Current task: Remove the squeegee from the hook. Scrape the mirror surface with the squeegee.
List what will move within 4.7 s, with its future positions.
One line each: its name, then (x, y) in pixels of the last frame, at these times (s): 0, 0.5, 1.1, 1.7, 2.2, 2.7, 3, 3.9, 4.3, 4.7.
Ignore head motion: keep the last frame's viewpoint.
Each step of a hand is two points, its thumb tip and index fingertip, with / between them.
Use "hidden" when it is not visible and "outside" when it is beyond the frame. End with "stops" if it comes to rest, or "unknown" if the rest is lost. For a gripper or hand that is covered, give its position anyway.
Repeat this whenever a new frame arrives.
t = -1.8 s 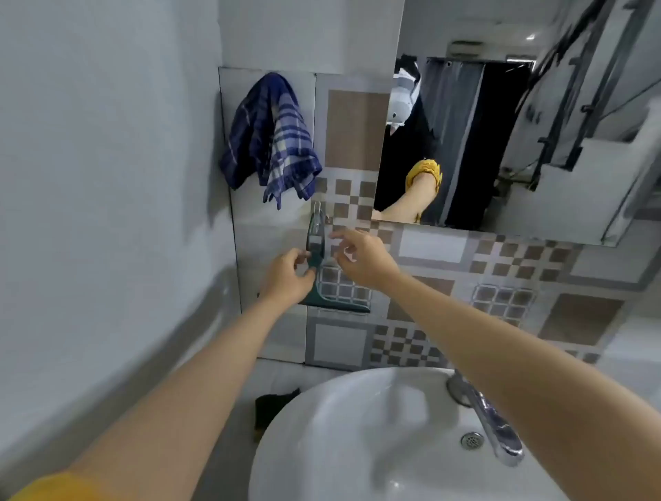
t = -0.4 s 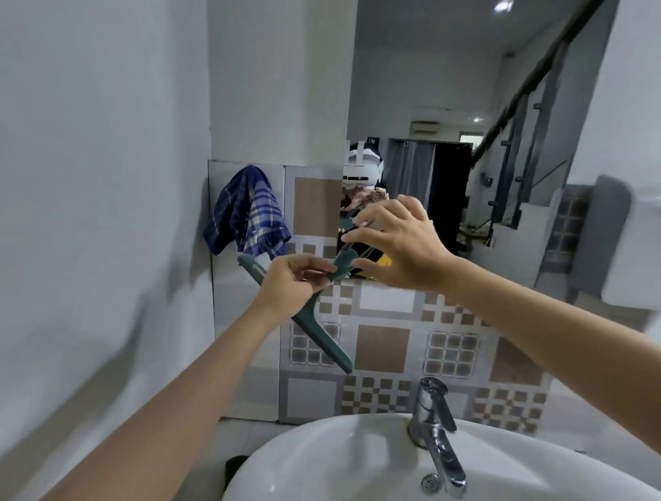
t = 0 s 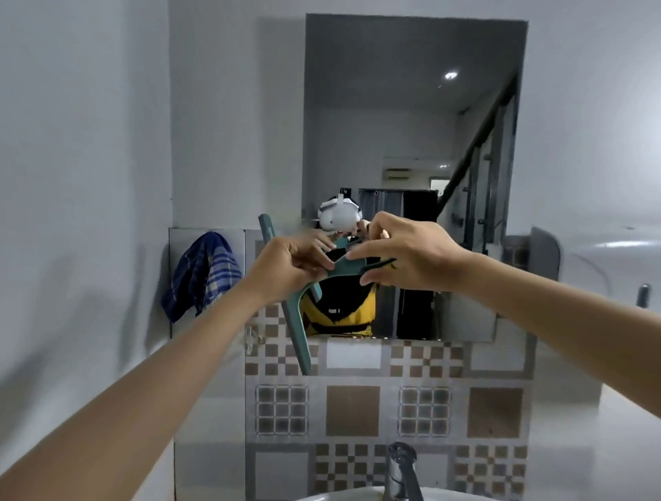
teal squeegee: (315, 277) (354, 89) (328, 66) (367, 68) (481, 61) (499, 89) (477, 110) (365, 134) (347, 141) (363, 139)
left hand: (328, 276)/(337, 267) (315, 206)/(304, 157) (308, 222)/(305, 164) stops
right hand: (360, 280)/(347, 255) (396, 85)/(385, 69) (358, 57)/(347, 43) (401, 65)/(391, 54) (514, 70)/(510, 58) (511, 117)/(517, 110) (471, 131)/(479, 129) (349, 155)/(360, 157) (338, 170)/(352, 163) (373, 170)/(382, 154)

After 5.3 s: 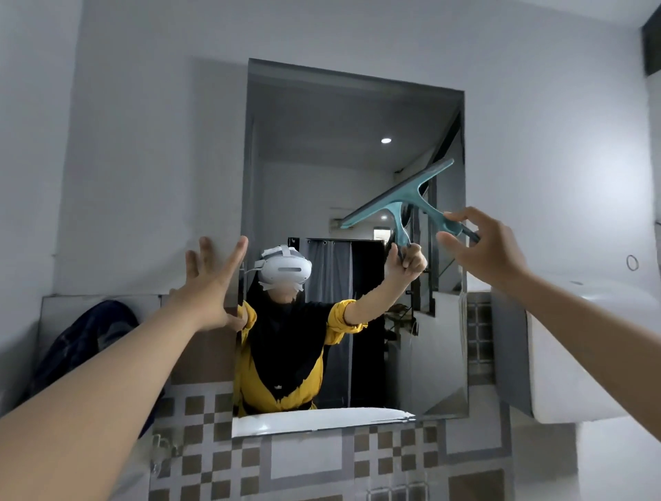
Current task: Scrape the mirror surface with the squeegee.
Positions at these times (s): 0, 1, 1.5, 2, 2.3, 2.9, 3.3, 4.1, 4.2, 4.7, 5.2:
teal squeegee: (416, 200) (390, 242) (301, 251) (306, 253) (327, 251) (395, 261) (420, 274) (385, 299) (359, 299) (290, 302) (317, 305)
left hand: (245, 326)/(243, 235) (245, 321)/(239, 236) (247, 344)/(241, 281) (248, 364)/(236, 292) (247, 366)/(235, 292) (245, 367)/(236, 292) (245, 367)/(236, 291) (247, 366)/(236, 292) (247, 365)/(237, 293) (242, 389)/(232, 321) (245, 401)/(228, 326)
right hand: (438, 234)/(443, 219) (373, 256)/(384, 262) (282, 282)/(298, 279) (300, 301)/(316, 284) (341, 297)/(351, 275) (423, 304)/(426, 283) (435, 320)/(442, 307) (365, 316)/(380, 322) (337, 317)/(354, 322) (269, 351)/(288, 341) (337, 358)/(345, 334)

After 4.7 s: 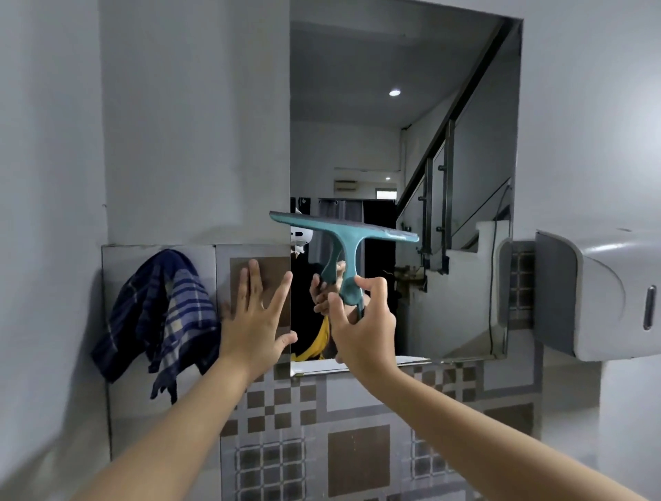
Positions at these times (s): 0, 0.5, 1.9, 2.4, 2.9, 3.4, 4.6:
teal squeegee: (350, 248) (372, 252) (466, 295) (368, 299) (363, 302) (410, 303) (477, 354)
left hand: (297, 333)/(286, 269) (301, 344)/(283, 274) (299, 344)/(284, 275) (295, 364)/(288, 301) (294, 367)/(287, 316) stops
right hand: (332, 294)/(350, 286) (395, 302)/(401, 279) (458, 329)/(470, 329) (343, 345)/(362, 337) (369, 359)/(381, 337) (440, 355)/(445, 331) (468, 396)/(477, 393)

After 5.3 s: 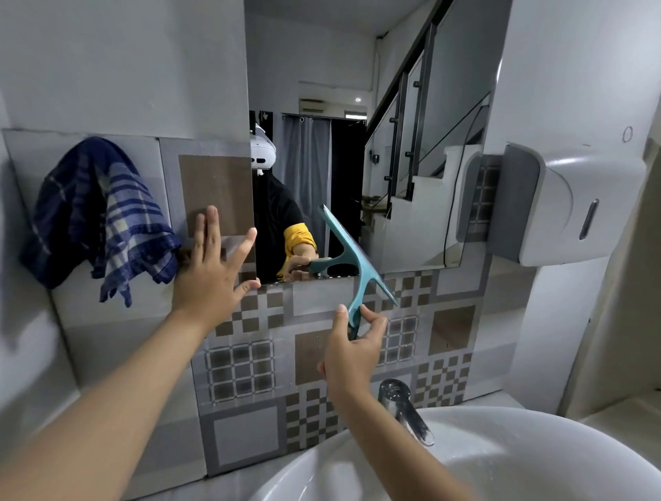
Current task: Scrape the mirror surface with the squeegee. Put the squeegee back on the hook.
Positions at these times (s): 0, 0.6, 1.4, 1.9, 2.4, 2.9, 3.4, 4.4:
teal squeegee: (365, 277) (329, 293) (323, 319) (328, 336) (274, 371) (226, 369) (183, 381) (199, 371)
left hand: (258, 281)/(249, 228) (237, 294)/(237, 229) (239, 291)/(237, 228) (296, 305)/(295, 274) (299, 373)/(308, 358) (235, 350)/(241, 313) (189, 359)/(180, 331) (69, 206)/(96, 218)
right hand: (340, 308)/(352, 309) (306, 339)/(318, 339) (314, 370)/(323, 360) (346, 373)/(349, 355) (354, 385)/(344, 347) (260, 298)/(267, 231) (192, 314)/(198, 262) (94, 157)/(115, 132)

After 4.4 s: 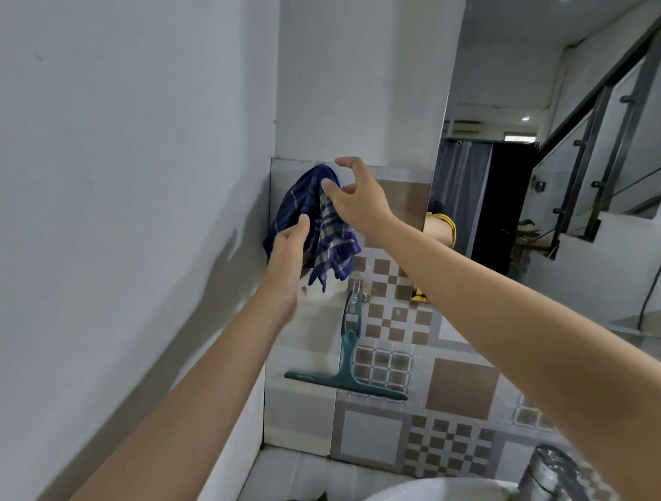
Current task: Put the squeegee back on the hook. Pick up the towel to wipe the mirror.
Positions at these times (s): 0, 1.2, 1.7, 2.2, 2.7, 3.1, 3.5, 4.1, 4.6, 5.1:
blue plaid towel: (315, 222) (393, 300) (573, 320) outside outside outside outside outside outside outside
left hand: (312, 213)/(315, 222) (397, 230)/(411, 193) (619, 235)/(609, 177) outside outside (617, 83)/(578, 61) (510, 134)/(494, 13) (481, 129)/outside (455, 146)/(480, 25) (450, 144)/(469, 30)
right hand: (323, 178)/(336, 160) (462, 260)/(459, 232) outside outside outside outside outside outside outside outside

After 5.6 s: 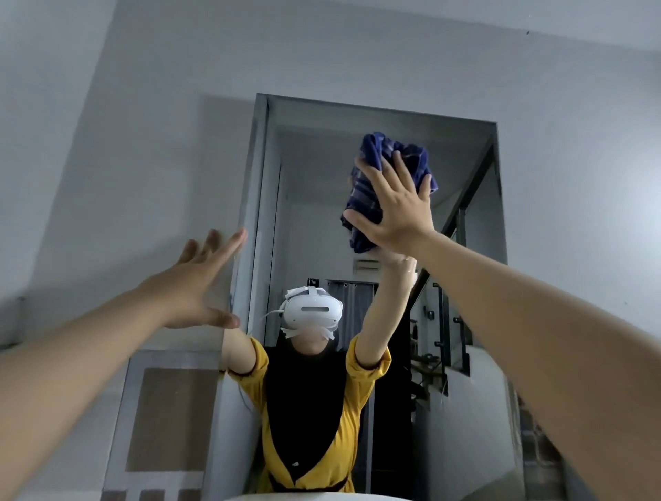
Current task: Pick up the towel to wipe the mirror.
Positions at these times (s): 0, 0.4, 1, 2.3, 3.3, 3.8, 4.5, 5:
blue plaid towel: (389, 186) (492, 216) (410, 239) (407, 262) (366, 292) (271, 275) (376, 326) (490, 364)
left hand: (241, 326)/(242, 225) (242, 328)/(243, 228) (242, 325)/(240, 230) (236, 347)/(230, 267) (227, 390)/(222, 323) (225, 388)/(218, 334) (220, 391)/(221, 340) (223, 387)/(220, 334)
right hand: (345, 208)/(359, 159) (441, 219)/(482, 180) (349, 236)/(396, 205) (367, 298)/(374, 239) (305, 316)/(337, 266) (217, 316)/(232, 257) (347, 370)/(341, 313) (440, 369)/(478, 328)

